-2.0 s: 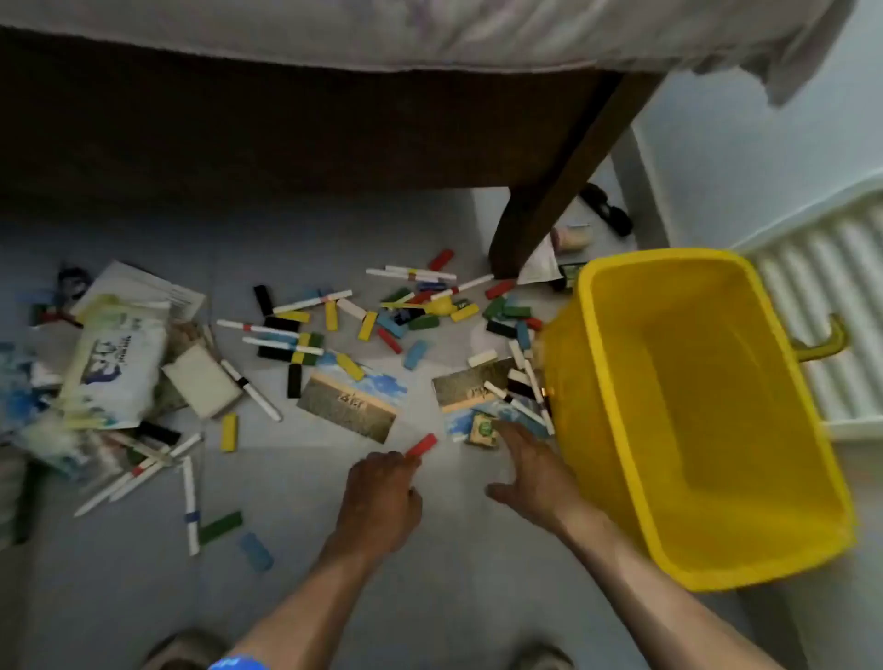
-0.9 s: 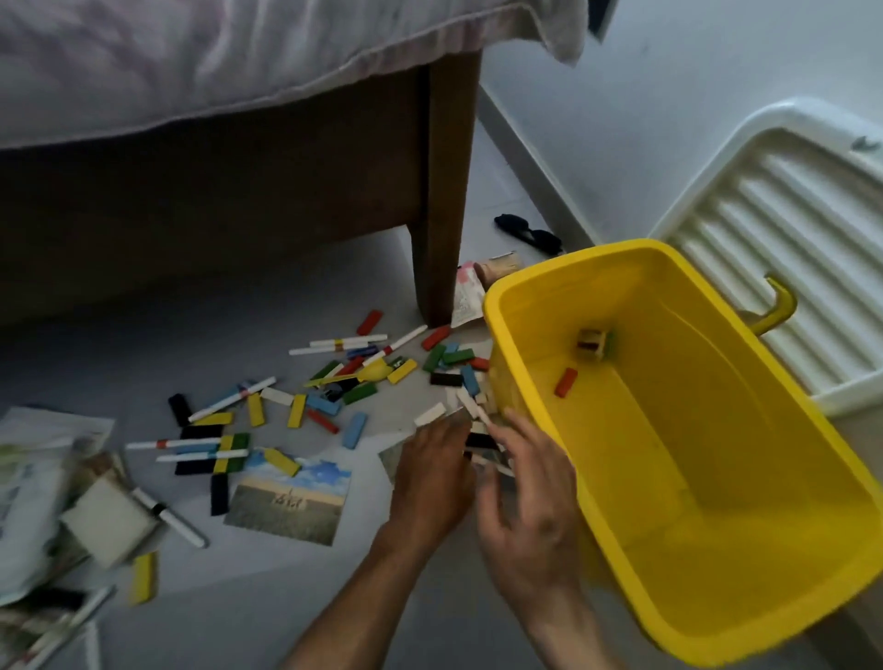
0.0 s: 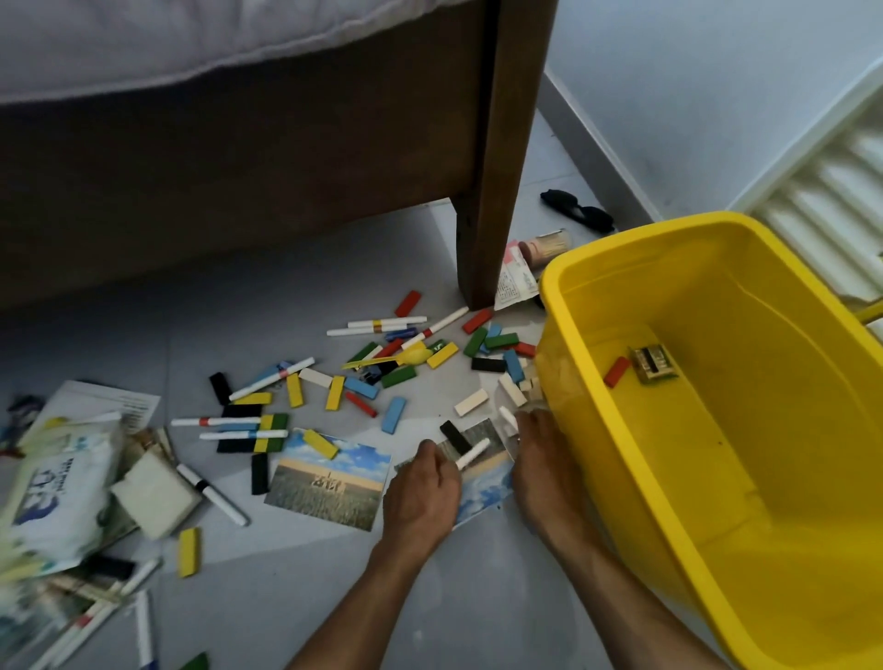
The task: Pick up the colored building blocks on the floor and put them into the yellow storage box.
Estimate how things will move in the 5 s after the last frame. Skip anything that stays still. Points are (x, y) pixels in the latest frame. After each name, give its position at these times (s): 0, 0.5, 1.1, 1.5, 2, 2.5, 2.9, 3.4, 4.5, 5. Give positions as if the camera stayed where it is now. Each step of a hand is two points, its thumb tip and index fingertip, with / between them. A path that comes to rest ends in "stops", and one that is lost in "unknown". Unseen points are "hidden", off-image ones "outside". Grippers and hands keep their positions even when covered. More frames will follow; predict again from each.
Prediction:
white marker: (472, 453) (460, 415) (425, 473) (435, 450) (434, 465) (394, 427) (381, 430) (384, 433) (387, 439) (394, 431)
white marker with purple band: (509, 420) (525, 437) (511, 498) (462, 464) (473, 530) (429, 508) (419, 526) (420, 529) (419, 535) (432, 522)
blue block: hidden hidden hidden hidden (515, 515) (423, 439) (411, 457) (413, 459) (414, 466) (424, 457)
cream block: (472, 402) (472, 402) (472, 402) (472, 402) (472, 402) (472, 402) hidden hidden hidden (481, 464)
black block: (454, 437) (446, 470) (434, 517) (460, 516) (458, 542) (424, 492) (411, 501) (414, 503) (416, 512) (428, 506)
left hand: (447, 456)/(445, 468) (469, 431)/(446, 428) (433, 499)/(447, 490) (455, 458)/(476, 469) (472, 493)/(461, 492) (434, 442)/(428, 452) (421, 450)/(415, 453) (422, 452)/(414, 455) (423, 462)/(416, 463) (435, 452)/(430, 458)
right hand: (520, 454)/(518, 416) (521, 457)/(531, 448) (507, 522)/(517, 509) (474, 483)/(452, 464) (523, 527)/(521, 512) (476, 436)/(462, 398) (495, 399)/(497, 381) (499, 403)/(508, 390) (498, 414)/(513, 392) (490, 433)/(488, 426)

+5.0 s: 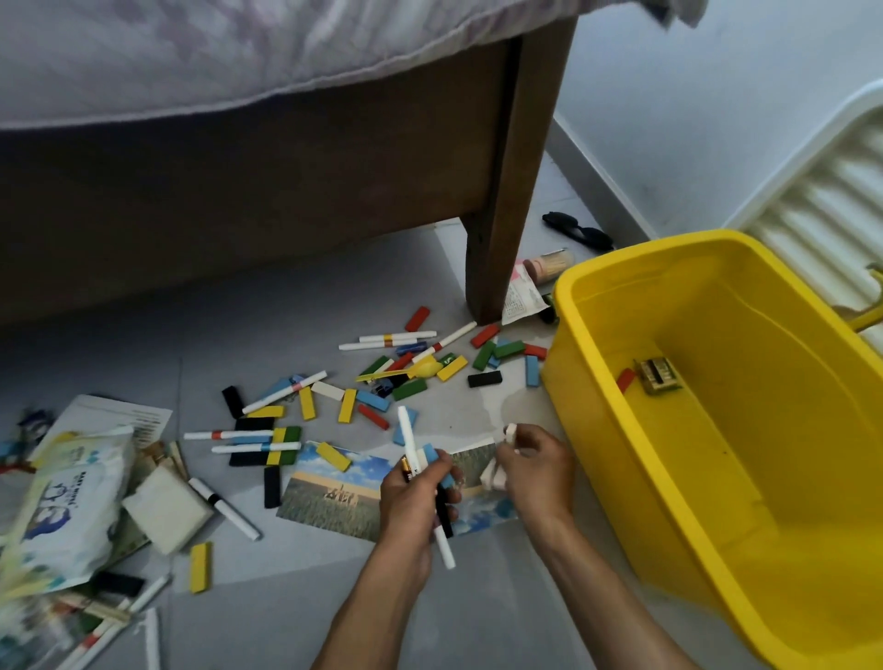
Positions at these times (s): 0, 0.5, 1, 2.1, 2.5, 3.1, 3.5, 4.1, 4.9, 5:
white marker: (408, 439) (669, 309) hidden hidden hidden hidden hidden hidden hidden hidden
white marker with purple band: (440, 537) (649, 425) (686, 446) stops
blue block: (437, 466) (674, 319) (627, 364) stops
cream block: (493, 472) (712, 384) hidden hidden hidden hidden hidden hidden hidden hidden
yellow plastic spoon: (415, 369) (415, 369) (415, 369) (415, 369) (415, 369) (392, 375) (399, 412) (648, 310) (675, 442) (675, 442)
white marker with orange band: hidden hidden hidden hidden hidden hidden (395, 401) (496, 366) stops
left hand: (449, 460)/(444, 466) (687, 278)/(688, 315) (469, 365)/(481, 359) (421, 492)/(423, 411) (419, 493)/(425, 413) (423, 494)/(423, 421) (410, 514)/(418, 475) (437, 470)/(440, 458) (464, 509)/(471, 485) (464, 506)/(470, 485)
right hand: (501, 441)/(499, 435) (759, 313)/(760, 294) (512, 393)/(502, 368) (440, 363)/(460, 336) (430, 359)/(434, 334) (399, 398)/(405, 367) (411, 431)/(419, 423) (625, 324)/(625, 345) (522, 511)/(516, 475) (524, 505)/(523, 467)

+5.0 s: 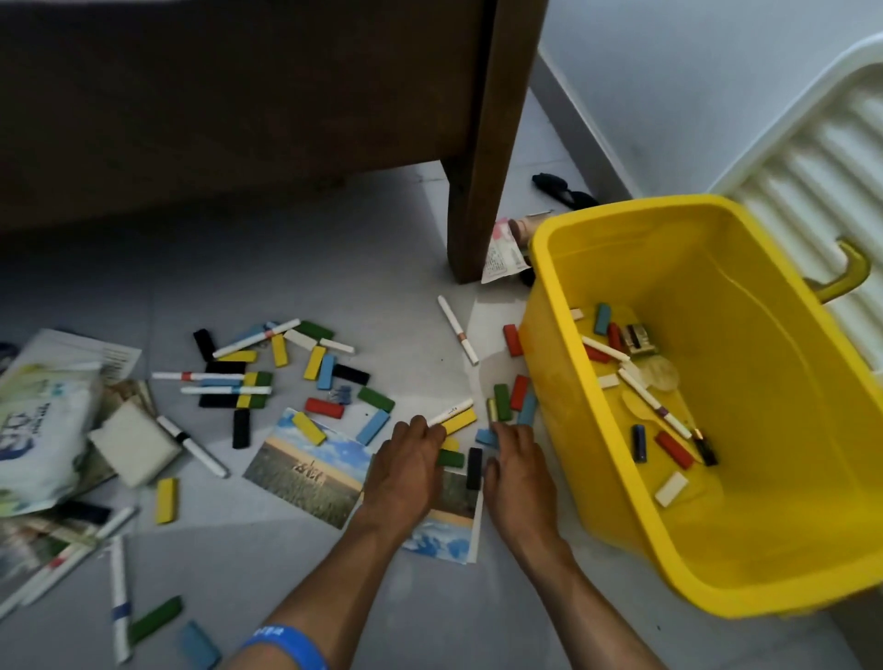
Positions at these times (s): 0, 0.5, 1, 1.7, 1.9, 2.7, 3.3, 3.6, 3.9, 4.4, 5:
white marker with orange band: (458, 330) (458, 330) (458, 330) (458, 330) (458, 330) (458, 330) (458, 330) (458, 330) (463, 322) (466, 316) (414, 369)
white marker with red band: (450, 412) (450, 412) (450, 412) (450, 412) (450, 412) (450, 412) (450, 412) (450, 412) (441, 406) (433, 400) (381, 363)
left hand: (432, 454)/(439, 435) (452, 447)/(442, 429) (428, 416)/(458, 428) (421, 421)/(438, 419) (417, 424)/(430, 420) (416, 402)/(428, 410) (454, 344)/(463, 344) (647, 217)/(666, 249) (486, 256)/(525, 263) (419, 426)/(419, 408) (387, 385)/(400, 390)
right hand: (490, 456)/(492, 421) (469, 467)/(478, 442) (435, 443)/(431, 436) (440, 422)/(438, 411) (461, 426)/(456, 404) (472, 416)/(487, 392) (487, 366)/(501, 348) (666, 301)/(710, 263) (577, 343)/(581, 313) (472, 366)/(490, 338) (428, 392)/(433, 392)

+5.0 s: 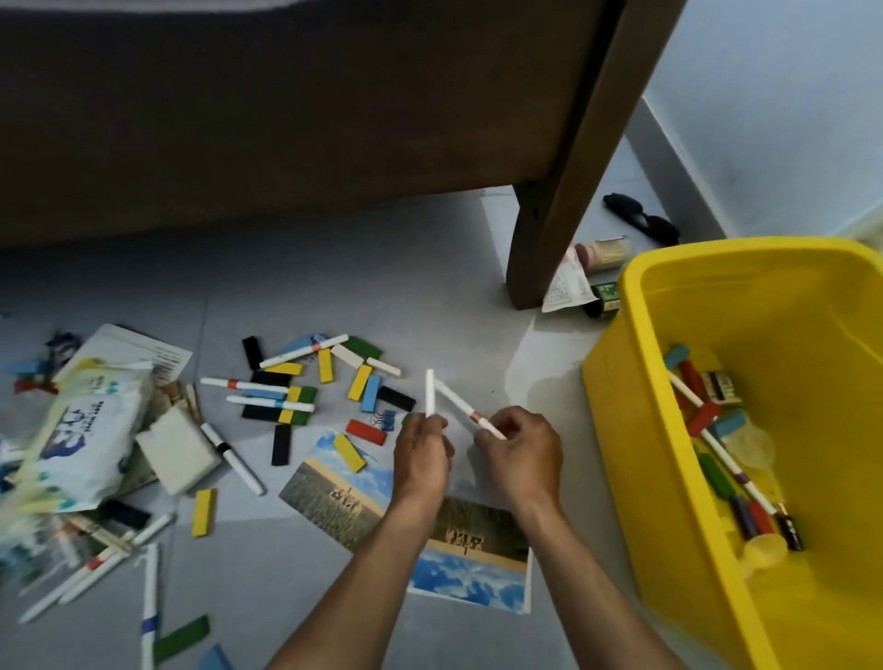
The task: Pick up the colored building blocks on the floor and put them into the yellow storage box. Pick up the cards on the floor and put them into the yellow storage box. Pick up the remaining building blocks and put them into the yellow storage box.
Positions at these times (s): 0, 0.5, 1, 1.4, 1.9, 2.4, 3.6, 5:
landscape postcard: (339, 495) (339, 495) (339, 495) (366, 500) (362, 533) (373, 500) hidden hidden
stacked landscape postcards: (472, 555) (472, 555) (472, 555) (451, 573) (417, 528) (423, 471) (729, 439) hidden
white marker with orange band: (469, 410) (755, 360) hidden hidden hidden hidden hidden hidden
white marker with red band: (430, 394) (818, 303) hidden hidden hidden hidden hidden hidden
yellow block: (349, 452) (349, 452) (349, 452) (349, 452) (349, 452) (349, 452) hidden (334, 488)
green block: (419, 425) (419, 425) (419, 425) (419, 425) (419, 425) (419, 425) (419, 425) (315, 469)
blue block: (414, 457) (414, 457) (414, 457) (414, 457) hidden hidden (415, 449) (302, 474)
left hand: (434, 417)/(447, 423) (733, 337)/(767, 351) (425, 439)/(435, 423) (356, 513)/(308, 440) (355, 525)/(358, 517) (384, 475)/(384, 470) (413, 467)/(408, 436) (304, 451)/(330, 438)
right hand: (477, 428)/(483, 430) (749, 382)/(781, 365) (460, 526)/(464, 484) (448, 577)/(473, 518) (419, 508)/(432, 496) (436, 467)/(439, 446) (462, 574)/(432, 544) (361, 441)/(359, 414)

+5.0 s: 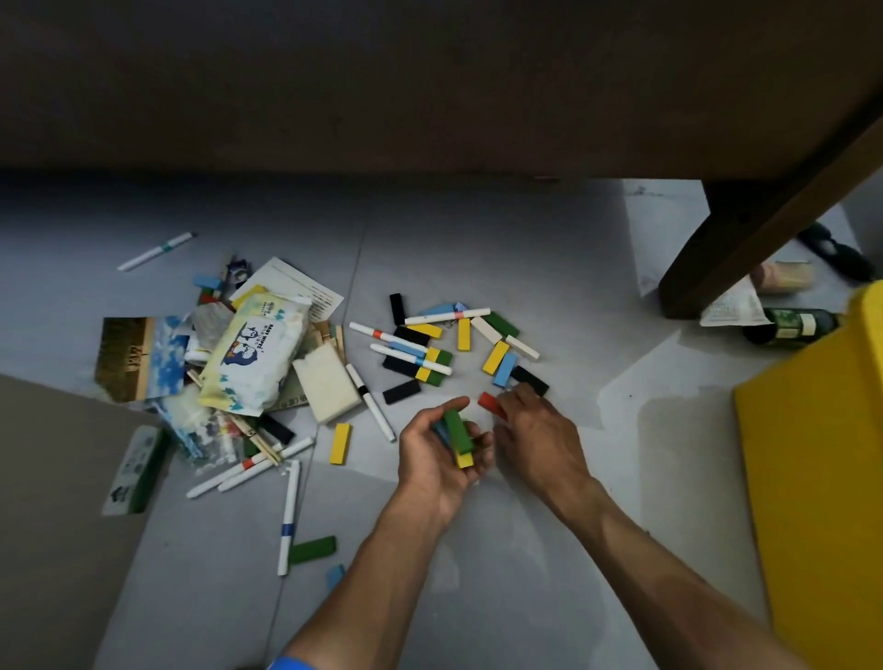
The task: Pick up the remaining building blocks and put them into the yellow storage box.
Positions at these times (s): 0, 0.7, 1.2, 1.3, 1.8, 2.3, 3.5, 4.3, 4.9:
yellow block: (464, 455) (459, 434) (456, 434) (451, 433) (461, 423) (444, 434) hidden hidden hidden
red block: (491, 403) (467, 399) (482, 409) (478, 418) (426, 384) (393, 376) (450, 418) (526, 439) hidden
green block: (457, 431) (442, 417) (440, 414) (435, 413) (444, 402) hidden hidden hidden hidden
blue block: (443, 432) (436, 431) (430, 430) (423, 428) (433, 415) hidden hidden hidden hidden
black block: (530, 380) (530, 380) (530, 380) (530, 380) (524, 375) (429, 427) (428, 413) (503, 425) hidden
yellow block: (495, 358) (495, 358) (495, 358) (495, 358) (495, 358) (495, 358) (487, 363) (545, 404) outside
blue block: (505, 369) (505, 369) (505, 369) (505, 369) (505, 369) (505, 369) (496, 373) (540, 427) outside
left hand: (454, 411)/(477, 405) (441, 389)/(463, 396) (435, 389)/(461, 394) (425, 386)/(455, 391) (416, 376)/(457, 378) (419, 386)/(442, 388) (427, 378)/(447, 376) (499, 395)/(518, 389) outside
right hand: (497, 416)/(496, 389) (511, 399)/(504, 375) (491, 406)/(472, 384) (489, 413)/(476, 397) (520, 392)/(530, 359) (460, 377)/(454, 375) (500, 381)/(488, 338) (550, 407)/(547, 395) outside

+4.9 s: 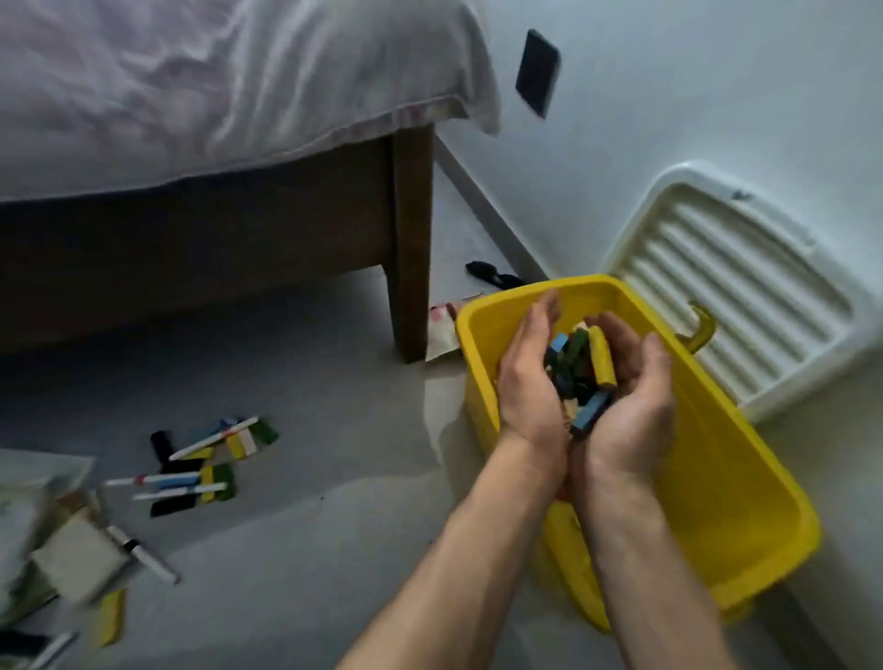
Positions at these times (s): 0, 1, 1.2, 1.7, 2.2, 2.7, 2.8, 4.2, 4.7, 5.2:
white marker with orange band: (214, 438) (214, 438) (214, 438) (199, 447) (207, 457) (199, 451) (198, 452) (50, 571) (152, 518) (136, 536)
white marker with red band: (149, 479) (149, 479) (149, 479) (149, 479) (149, 479) (149, 479) (149, 479) (40, 586) (140, 524) (119, 545)
left hand: (531, 314)/(556, 314) (137, 460)/(178, 461) (166, 475)/(184, 472) (153, 502)/(139, 498) (165, 487)/(132, 490) (165, 500)/(153, 516) (159, 495)/(152, 514) (78, 562)/(82, 556) (175, 514)/(178, 515) (159, 526)/(163, 520)
right hand: (637, 339)/(593, 320) (210, 355)/(186, 411) (218, 418)/(205, 446) (200, 465)/(220, 423) (228, 460)/(241, 462) (212, 480)/(207, 489) (212, 480)/(206, 488) (166, 548)/(153, 549) (233, 474)/(238, 448) (223, 510)/(238, 473)

